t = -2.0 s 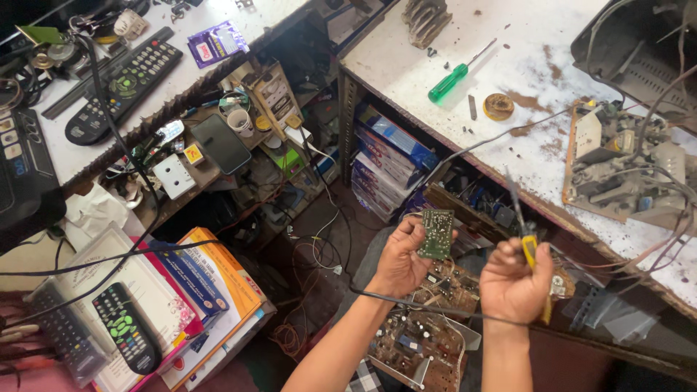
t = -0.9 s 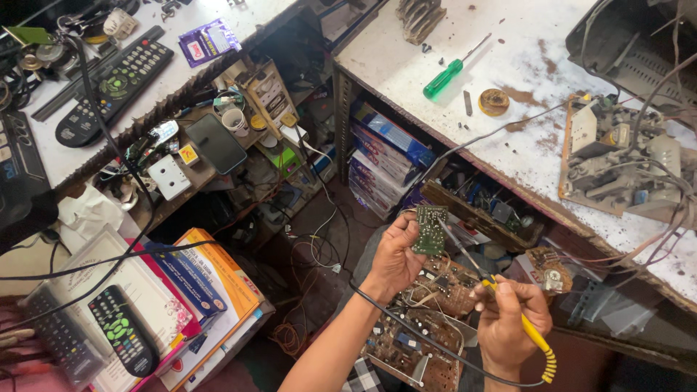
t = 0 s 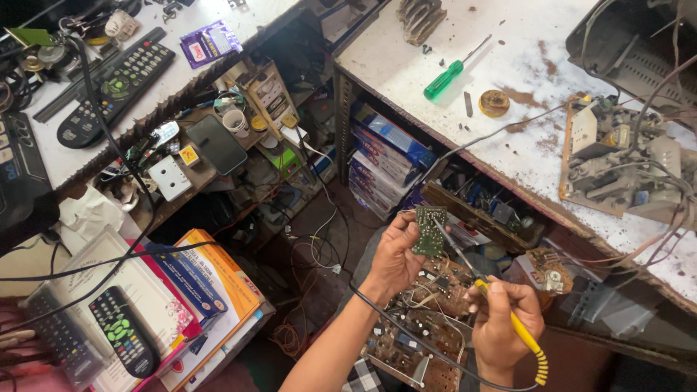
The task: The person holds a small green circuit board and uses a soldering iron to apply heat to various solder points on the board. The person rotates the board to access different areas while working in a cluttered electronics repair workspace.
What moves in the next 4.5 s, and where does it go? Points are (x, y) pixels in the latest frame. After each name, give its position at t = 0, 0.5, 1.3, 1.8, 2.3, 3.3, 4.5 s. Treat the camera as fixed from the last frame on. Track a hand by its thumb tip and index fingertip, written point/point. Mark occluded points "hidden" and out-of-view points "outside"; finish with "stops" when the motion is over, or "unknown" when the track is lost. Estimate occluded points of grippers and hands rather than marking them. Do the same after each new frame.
yellow-handled soldering iron: (492, 296) (489, 295) (527, 238) (534, 165) (535, 201) (492, 289) (514, 240)
right hand: (499, 288)/(497, 286) (490, 289)/(491, 287) (547, 240)/(530, 237) (528, 144)/(523, 151) (541, 185)/(534, 187) (500, 281)/(495, 277) (534, 238)/(519, 234)

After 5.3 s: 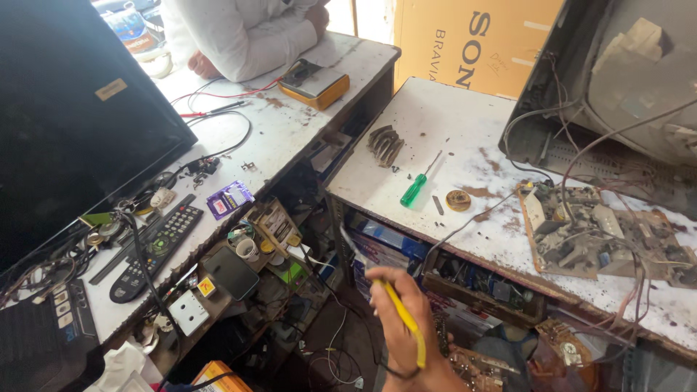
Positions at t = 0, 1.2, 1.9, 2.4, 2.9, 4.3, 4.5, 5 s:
yellow-handled soldering iron: (392, 296) (432, 323) (507, 371) (498, 369) (500, 372) (494, 373) stops
left hand: (406, 321)/(424, 314) (420, 311)/(425, 305) (424, 308)/(424, 299) (423, 308)/(423, 300) (419, 302)/(426, 301) stops
right hand: (379, 289)/(372, 276) (433, 327)/(434, 302) (511, 371)/(506, 362) (502, 366)/(495, 357) (506, 364)/(499, 358) (498, 371)/(492, 362) stops

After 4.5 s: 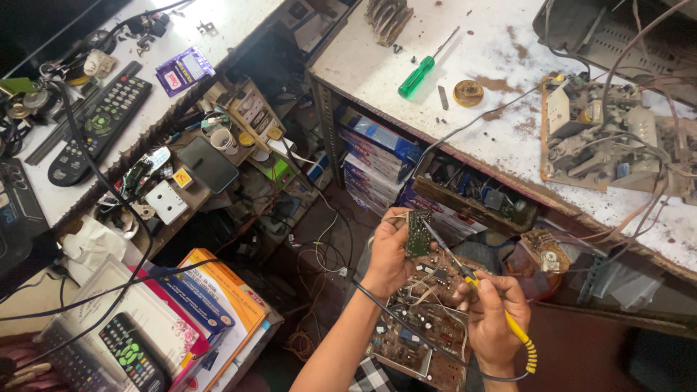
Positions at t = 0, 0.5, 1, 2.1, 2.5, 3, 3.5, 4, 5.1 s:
yellow-handled soldering iron: (479, 290) (479, 290) (478, 289) (476, 293) (474, 293) (468, 294) (467, 297) (507, 266) (372, 80)
left hand: (412, 216)/(413, 213) (412, 216)/(416, 216) (411, 216)/(418, 217) (413, 220)/(413, 214) (413, 220)/(414, 216) (407, 215)/(414, 216) (409, 216)/(418, 220) (409, 221)/(414, 220) (412, 250)/(422, 253)
right hand: (487, 284)/(480, 279) (485, 285)/(479, 278) (482, 285)/(476, 277) (477, 292)/(476, 280) (473, 293)/(473, 281) (467, 292)/(466, 282) (465, 295)/(466, 283) (519, 261)/(512, 251) (420, 178)/(421, 171)

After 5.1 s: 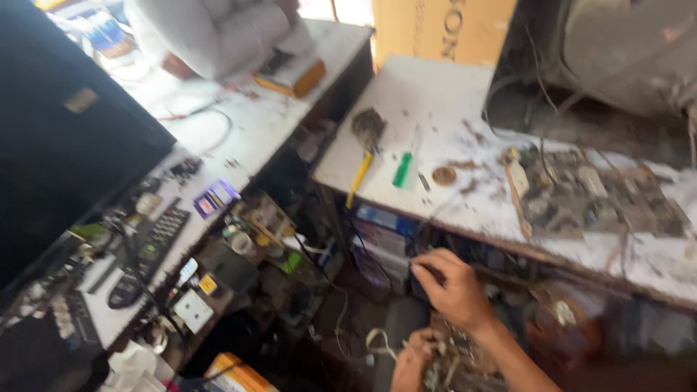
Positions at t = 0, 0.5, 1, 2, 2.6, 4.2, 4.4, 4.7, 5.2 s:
small green circuit board: hidden (445, 363) (460, 381) outside outside hidden hidden hidden hidden
large brown circuit board: (457, 359) (457, 359) (457, 359) (457, 359) outside hidden hidden hidden hidden
left hand: (430, 339)/(440, 341) (447, 370)/(459, 363) (451, 375)/(447, 385) (409, 288)/(406, 281) outside/(390, 371) (399, 390)/(407, 379) outside/(408, 388) outside/(433, 390) (452, 347)/(453, 347)
right hand: (419, 271)/(419, 264) (459, 389)/(458, 368) outside/(461, 364) outside/(506, 378) outside (560, 325)/(559, 330) (554, 327)/(555, 331) (556, 344)/(559, 345) outside/(585, 390)

